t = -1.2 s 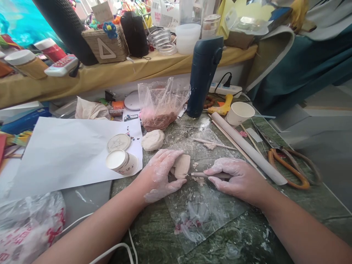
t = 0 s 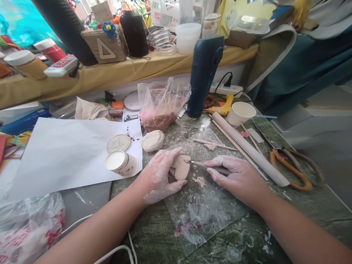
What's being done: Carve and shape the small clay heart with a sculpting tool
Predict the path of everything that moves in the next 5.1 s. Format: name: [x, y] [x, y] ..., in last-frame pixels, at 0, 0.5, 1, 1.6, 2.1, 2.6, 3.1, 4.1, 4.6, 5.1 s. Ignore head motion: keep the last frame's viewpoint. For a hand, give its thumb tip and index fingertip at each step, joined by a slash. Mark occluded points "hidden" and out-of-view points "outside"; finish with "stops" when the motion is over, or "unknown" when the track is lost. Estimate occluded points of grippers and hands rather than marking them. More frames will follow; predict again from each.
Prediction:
gray sculpting knife: [210, 166] [207, 177] [207, 175] [203, 176] [203, 175] [202, 175] [208, 180] [215, 179] [222, 182] [224, 195]
right hand: [211, 173]/[201, 170] [209, 180]/[199, 178] [207, 180]/[198, 177] [205, 180]/[196, 177] [204, 179]/[195, 177] [204, 180]/[194, 178] [210, 183]/[202, 180] [215, 184]/[205, 181] [227, 188]/[213, 176] [240, 211]/[221, 200]

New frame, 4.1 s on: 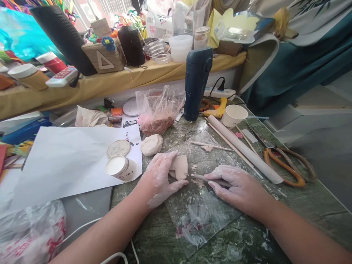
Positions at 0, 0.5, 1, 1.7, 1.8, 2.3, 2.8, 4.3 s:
gray sculpting knife: [212, 180] [219, 182] [222, 195] [217, 164] [213, 164] [214, 173] [224, 196] [210, 185]
left hand: [185, 183]/[180, 153] [184, 182]/[180, 153] [183, 181]/[179, 153] [181, 188]/[177, 159] [182, 190]/[177, 158] [180, 183]/[179, 156] [181, 181]/[179, 156] [177, 180]/[179, 158]
right hand: [212, 184]/[204, 182] [224, 187]/[210, 177] [238, 210]/[219, 200] [214, 170]/[205, 162] [210, 168]/[203, 161] [209, 175]/[202, 169] [218, 188]/[228, 205] [209, 190]/[204, 189]

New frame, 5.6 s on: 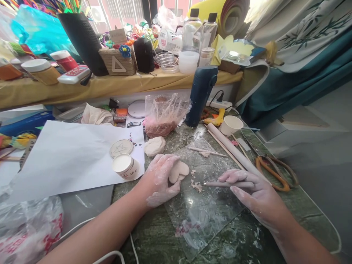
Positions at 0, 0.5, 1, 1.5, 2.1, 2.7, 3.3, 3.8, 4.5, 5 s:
gray sculpting knife: [229, 184] [224, 192] [235, 189] [226, 175] [228, 175] [226, 174] [229, 178] [207, 167] [205, 172] [204, 173]
left hand: [177, 180]/[182, 160] [177, 178]/[182, 159] [178, 177]/[182, 160] [179, 173]/[180, 157] [180, 187]/[182, 161] stops
right hand: [229, 186]/[228, 186] [243, 203]/[229, 203] [237, 193]/[225, 184] [232, 177]/[223, 173] [235, 177]/[225, 173] [235, 177]/[225, 173] [228, 180]/[221, 172] [209, 169]/[200, 166] [209, 175]/[199, 174] [209, 176]/[198, 175]

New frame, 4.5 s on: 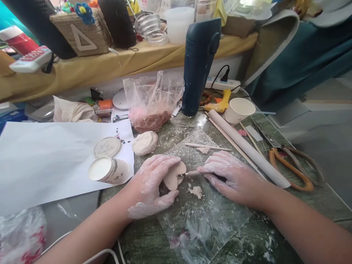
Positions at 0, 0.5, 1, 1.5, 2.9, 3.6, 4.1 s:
gray sculpting knife: [205, 172] [204, 174] [204, 176] [203, 177] [218, 153] [205, 149] [192, 156]
left hand: [175, 191]/[181, 161] [176, 191]/[182, 161] [176, 191]/[182, 161] [176, 191]/[182, 161] [180, 191]/[178, 160] [177, 194]/[166, 157] [185, 197]/[172, 158]
right hand: [210, 176]/[198, 175] [209, 178]/[197, 176] [208, 179]/[197, 180] [207, 181]/[196, 181] [224, 162]/[222, 153] [210, 144]/[211, 149] [209, 151]/[202, 154]

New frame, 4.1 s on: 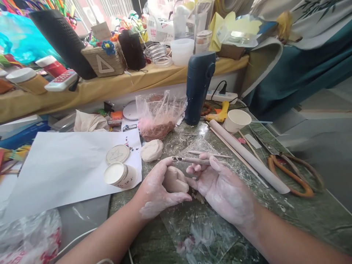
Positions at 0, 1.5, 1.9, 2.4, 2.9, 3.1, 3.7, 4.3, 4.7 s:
gray sculpting knife: [196, 161] [213, 168] [215, 170] [214, 168] [212, 168] [212, 167] [212, 170] [211, 172] [210, 173]
left hand: [190, 200]/[177, 163] [180, 180]/[182, 165] [180, 180]/[184, 166] [180, 181]/[184, 165] [180, 179]/[184, 165] stops
right hand: [211, 157]/[205, 159] [197, 164]/[195, 170] [195, 165]/[195, 171] [196, 163]/[194, 169] [195, 163]/[194, 169] [195, 163]/[194, 169] [194, 164]/[191, 171] [190, 165]/[189, 174] [189, 167]/[189, 175]

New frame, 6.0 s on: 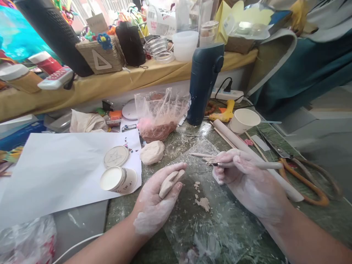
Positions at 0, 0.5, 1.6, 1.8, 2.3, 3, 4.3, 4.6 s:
small clay heart: [171, 183] [171, 182] [174, 185] [175, 184] [175, 185] [167, 178] [167, 182] [168, 188]
gray sculpting knife: [245, 164] [239, 253] [227, 188] [227, 188] [219, 194] [239, 222] [218, 170] [215, 169]
left hand: [181, 182]/[184, 167] [181, 182]/[185, 168] [183, 185]/[185, 167] [184, 186]/[187, 168] [184, 186]/[187, 168] [182, 178]/[178, 165] [183, 194]/[171, 160] [171, 211]/[174, 161]
right hand: [231, 155]/[222, 161] [231, 239]/[216, 226] [211, 177]/[204, 182] [211, 178]/[202, 182] [204, 184]/[197, 187] [227, 223]/[210, 203] [237, 159]/[218, 166] [234, 162]/[215, 166]

